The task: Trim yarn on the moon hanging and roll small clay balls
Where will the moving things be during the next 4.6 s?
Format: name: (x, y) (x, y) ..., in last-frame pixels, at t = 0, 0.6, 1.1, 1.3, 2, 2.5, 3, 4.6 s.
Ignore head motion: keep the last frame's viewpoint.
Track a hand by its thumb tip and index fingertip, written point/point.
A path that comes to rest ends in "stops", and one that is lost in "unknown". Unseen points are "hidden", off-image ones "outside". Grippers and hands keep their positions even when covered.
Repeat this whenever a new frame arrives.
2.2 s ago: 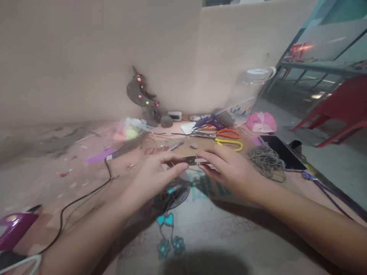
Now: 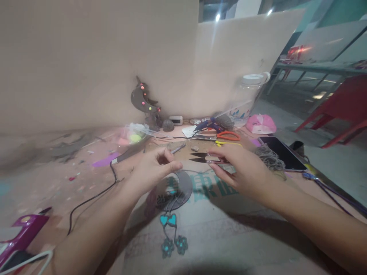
small metal thread snips: (208, 158) (201, 164) (199, 172) (210, 154) (211, 152) (202, 167) (200, 169) (214, 154)
left hand: (183, 163)/(171, 167) (187, 167)/(186, 172) (184, 173)/(179, 181) (170, 160)/(162, 169) (195, 172)/(184, 173) (191, 167)/(192, 168) (180, 169)/(185, 168) (215, 230)/(217, 237)
right hand: (212, 164)/(207, 154) (209, 169)/(202, 162) (207, 176)/(200, 171) (213, 162)/(207, 156) (213, 159)/(208, 152) (207, 171)/(206, 171) (207, 173)/(205, 169) (216, 158)/(214, 158)

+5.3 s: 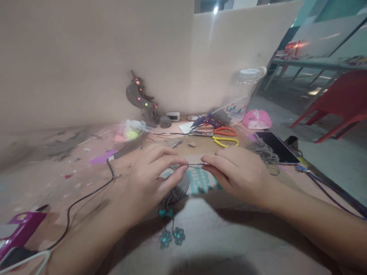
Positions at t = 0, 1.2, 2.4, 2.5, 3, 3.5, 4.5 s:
small metal thread snips: (200, 164) (202, 169) (203, 148) (203, 149) (207, 148) stops
gray yarn moon hanging with teal charms: (180, 189) (180, 189) (180, 189) (180, 189) (202, 184) (192, 175) (214, 183)
left hand: (181, 166)/(186, 165) (177, 172)/(186, 170) (170, 167)/(168, 165) (171, 170)/(169, 169) (180, 167)/(177, 165) (173, 158)/(169, 169) (186, 169)/(188, 172)
right hand: (208, 167)/(205, 166) (217, 168)/(207, 164) (210, 147)/(206, 141) (207, 148)/(205, 143) (197, 164)/(191, 169) (213, 139)/(207, 141) (203, 170)/(196, 174)

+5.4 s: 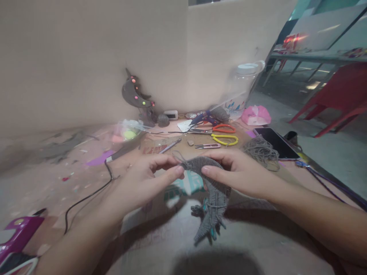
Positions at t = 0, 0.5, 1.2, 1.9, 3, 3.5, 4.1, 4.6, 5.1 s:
gray yarn moon hanging with teal charms: (217, 188) (210, 188) (213, 183) (212, 185) (205, 174) (206, 175) (205, 169) (195, 151) (203, 133)
left hand: (180, 170)/(178, 175) (188, 167)/(184, 180) (190, 170)/(186, 183) (190, 171)/(190, 181) (177, 161)/(174, 174) (180, 162)/(177, 175) (176, 159)/(172, 169) (160, 141)/(163, 152) (188, 170)/(190, 158)
right hand: (200, 169)/(188, 164) (205, 177)/(190, 171) (207, 149)/(214, 152) (196, 168)/(197, 174) (216, 132)/(216, 145) unknown

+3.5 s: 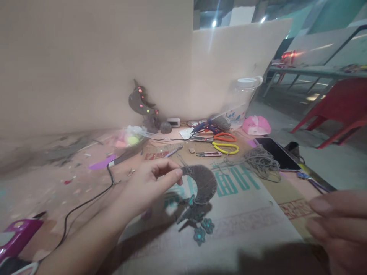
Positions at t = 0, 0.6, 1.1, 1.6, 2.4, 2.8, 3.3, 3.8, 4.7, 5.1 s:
small metal thread snips: (209, 154) (209, 154) (209, 154) (209, 154) (209, 154) (209, 154) (214, 143) (206, 156) (201, 164) (206, 160)
gray yarn moon hanging with teal charms: (206, 183) (204, 178) (195, 160) (203, 143) (170, 152) (181, 158) (184, 159) (182, 157) (180, 158) (178, 155)
left hand: (182, 169)/(178, 182) (177, 166)/(173, 176) (163, 149)/(166, 158) (189, 177)/(190, 165) (169, 156)/(167, 169) (178, 161)/(173, 177) (181, 161)/(177, 177) (176, 158)/(172, 179) (174, 159)/(171, 177) (171, 155)/(170, 174)

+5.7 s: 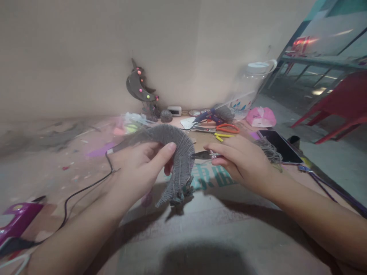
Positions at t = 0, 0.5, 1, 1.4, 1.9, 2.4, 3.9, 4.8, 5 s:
left hand: (174, 144)/(168, 167) (174, 145)/(171, 167) (174, 144)/(170, 164) (175, 145)/(170, 166) (176, 146)/(174, 165) (174, 145)/(170, 167) (173, 146)/(172, 166) (174, 143)/(172, 159) (172, 142)/(172, 160)

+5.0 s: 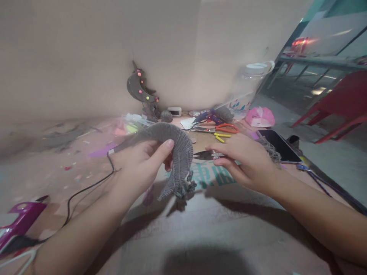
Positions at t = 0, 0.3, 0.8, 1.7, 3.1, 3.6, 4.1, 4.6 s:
small metal thread snips: (212, 155) (207, 163) (206, 160) (205, 159) (210, 153) stops
left hand: (173, 141)/(172, 159) (175, 142)/(174, 159) (179, 145)/(176, 161) (179, 146)/(176, 164) (178, 145)/(175, 163) (179, 147)/(176, 165) (175, 143)/(173, 160) (176, 145)/(173, 163)
right hand: (215, 161)/(208, 152) (211, 171)/(204, 160) (209, 166)/(206, 157) (209, 166)/(205, 156) (214, 160)/(208, 150) stops

